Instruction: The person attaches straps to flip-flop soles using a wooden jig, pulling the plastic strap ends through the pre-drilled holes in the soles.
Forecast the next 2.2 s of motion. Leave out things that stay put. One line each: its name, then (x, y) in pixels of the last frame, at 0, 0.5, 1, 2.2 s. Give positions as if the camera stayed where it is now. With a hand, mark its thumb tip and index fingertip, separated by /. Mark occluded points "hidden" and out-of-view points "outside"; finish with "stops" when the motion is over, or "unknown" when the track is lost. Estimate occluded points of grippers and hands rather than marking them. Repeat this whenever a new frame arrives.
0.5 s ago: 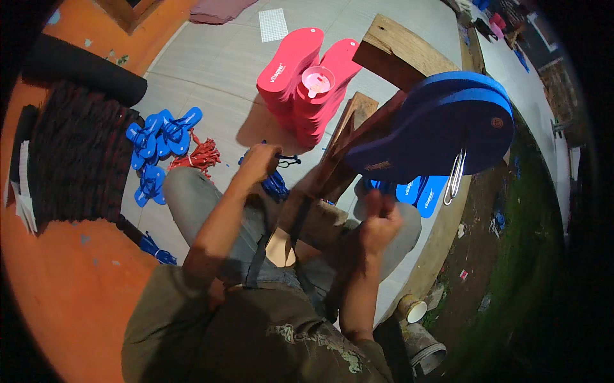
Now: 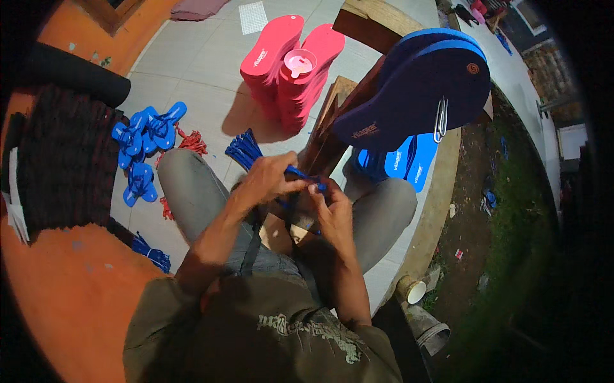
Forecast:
blue plastic flip-flop strap: (307, 179) (316, 217) (310, 218) (300, 197)
left hand: (302, 178)/(290, 169) (315, 182)/(307, 173) (280, 233)/(279, 232) (297, 181)/(302, 192)
right hand: (315, 186)/(313, 187) (355, 174)/(337, 188) (345, 159)/(330, 160) (326, 183)/(304, 186)

